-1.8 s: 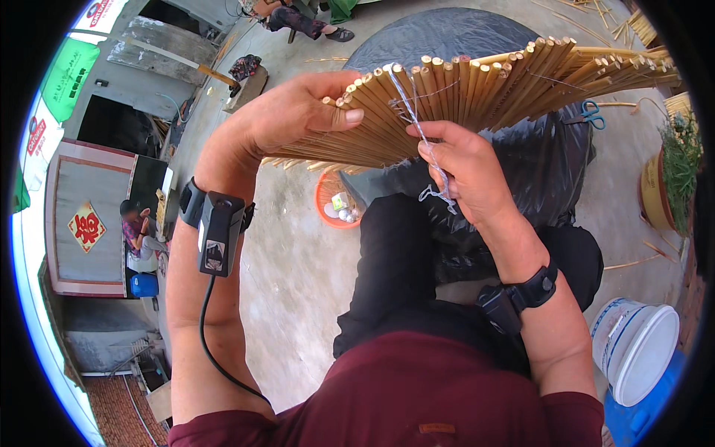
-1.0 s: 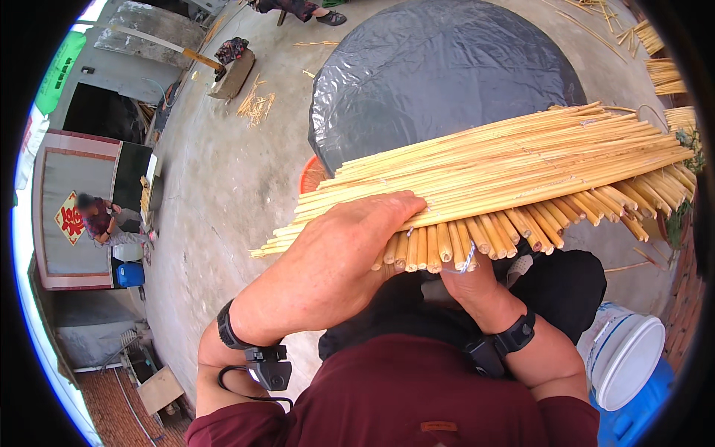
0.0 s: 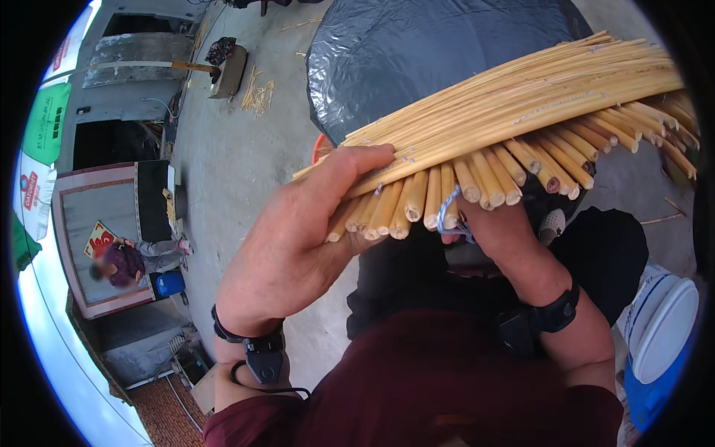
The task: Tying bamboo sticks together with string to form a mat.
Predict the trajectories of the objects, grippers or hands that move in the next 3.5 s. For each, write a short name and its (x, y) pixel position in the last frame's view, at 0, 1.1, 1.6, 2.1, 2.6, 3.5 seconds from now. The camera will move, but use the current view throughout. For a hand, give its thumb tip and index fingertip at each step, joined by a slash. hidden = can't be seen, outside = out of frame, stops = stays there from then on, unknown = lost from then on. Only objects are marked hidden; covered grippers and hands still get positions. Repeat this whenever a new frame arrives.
bamboo stick mat: (492, 123) (410, 65) stops
white string with needle: (447, 212) (359, 96) (340, 100) (342, 109) stops
left hand: (375, 239)/(392, 174) (295, 99)/(303, 65) (303, 112)/(310, 71) (304, 113)/(311, 72) (300, 115)/(304, 74) (297, 118)/(303, 74)
right hand: (424, 199)/(423, 170) (405, 125)/(402, 134) (388, 137)/(383, 128) (403, 134)/(393, 115) (401, 135)/(391, 116) (403, 128)/(388, 101)

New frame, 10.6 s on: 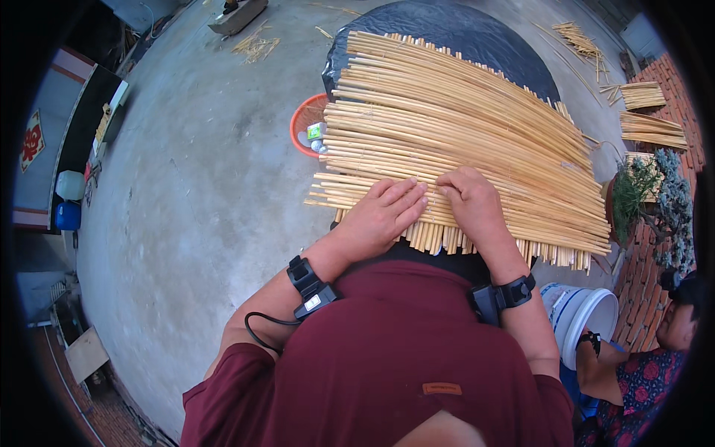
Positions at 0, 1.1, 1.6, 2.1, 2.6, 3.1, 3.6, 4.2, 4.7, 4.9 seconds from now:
white string with needle: hidden (454, 228) hidden hidden hidden (491, 158) (520, 182) (509, 184) (483, 178) (497, 181)
left hand: (401, 219)/(426, 197) (414, 192)/(438, 160) (410, 213)/(438, 186) (399, 227)/(423, 205) (397, 227)/(423, 208) (399, 226)/(431, 197) (400, 226)/(431, 200) (403, 224)/(431, 198) (397, 240)/(427, 195) (410, 230)/(427, 193)
right hand: (444, 187)/(445, 179) (473, 231)/(483, 231) (460, 178)/(461, 172) (440, 191)/(441, 189) (437, 192)/(441, 191) (567, 96)/(545, 97) (473, 191)/(464, 168) (439, 190)/(437, 210) (549, 151)/(550, 128) (453, 192)/(449, 180)

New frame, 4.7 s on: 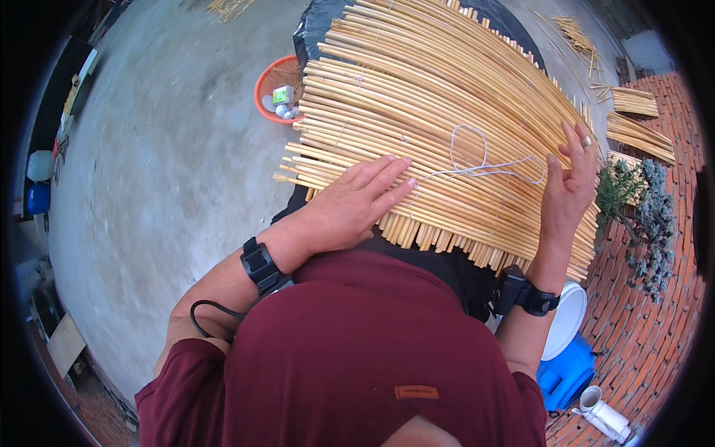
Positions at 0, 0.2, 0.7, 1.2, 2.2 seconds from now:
bamboo stick mat: (447, 125) (451, 131) (447, 123) (448, 120) (439, 91)
white string with needle: (480, 168) (494, 173) (483, 178) (482, 175) (449, 122)
left hand: (378, 224)/(417, 179) (393, 215)/(417, 176) (402, 191)/(418, 179) (405, 192)/(413, 180) (406, 136)/(404, 113)
right hand: (555, 152)/(562, 130) (445, 178)/(442, 165) (435, 193)/(438, 195) (433, 184)/(429, 193) (421, 131)/(417, 135)

